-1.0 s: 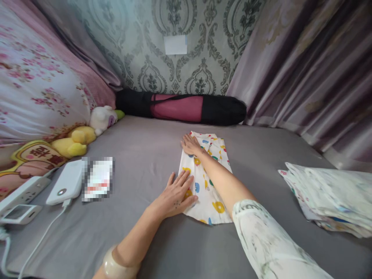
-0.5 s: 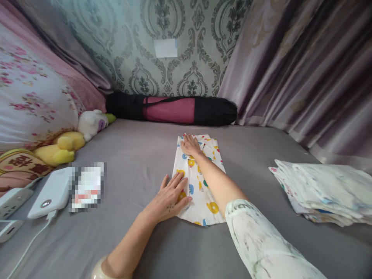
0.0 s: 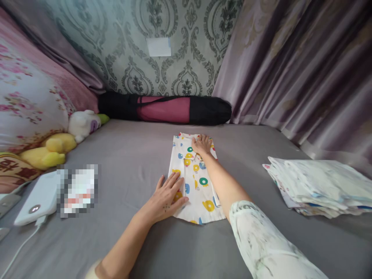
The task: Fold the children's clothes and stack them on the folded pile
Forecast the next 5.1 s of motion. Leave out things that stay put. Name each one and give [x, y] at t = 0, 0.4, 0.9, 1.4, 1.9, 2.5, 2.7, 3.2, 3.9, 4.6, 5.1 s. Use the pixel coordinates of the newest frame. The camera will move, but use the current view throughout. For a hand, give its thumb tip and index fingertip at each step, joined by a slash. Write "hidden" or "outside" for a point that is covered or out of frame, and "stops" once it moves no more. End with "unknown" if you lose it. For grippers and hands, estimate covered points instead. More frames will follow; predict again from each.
white baby garment with colorful print: [195, 177] [195, 176] [195, 174] [193, 173] [194, 173] [194, 173] [194, 174] [196, 176] [197, 177] [197, 176] [196, 168]
left hand: [186, 198]/[185, 180] [178, 185]/[180, 175] [159, 173]/[165, 170] [157, 173]/[163, 169] [155, 173]/[161, 168] [180, 191]/[181, 179] [181, 193]/[181, 182] [188, 208]/[183, 207] [174, 211]/[184, 208] [172, 204]/[180, 198] [172, 185]/[169, 188]
right hand: [195, 138]/[201, 135] [190, 139]/[194, 135] [182, 146]/[184, 139] [174, 155]/[177, 147] [161, 190]/[163, 175] [191, 157]/[193, 149] [197, 156]/[198, 147] [210, 200]/[211, 183] [225, 220]/[209, 209] [229, 207]/[214, 196] [224, 187]/[223, 191]

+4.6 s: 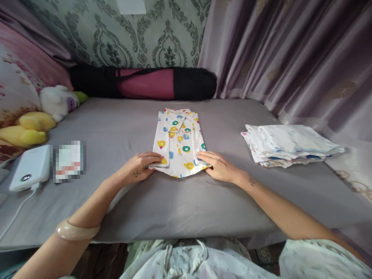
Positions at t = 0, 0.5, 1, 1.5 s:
left hand: [157, 166]/[165, 162] [157, 152]/[156, 155] [158, 148]/[154, 155] [154, 148]/[151, 146]
right hand: [207, 166]/[195, 158] [203, 150]/[203, 154] [201, 145]/[203, 151] [204, 144]/[203, 141]

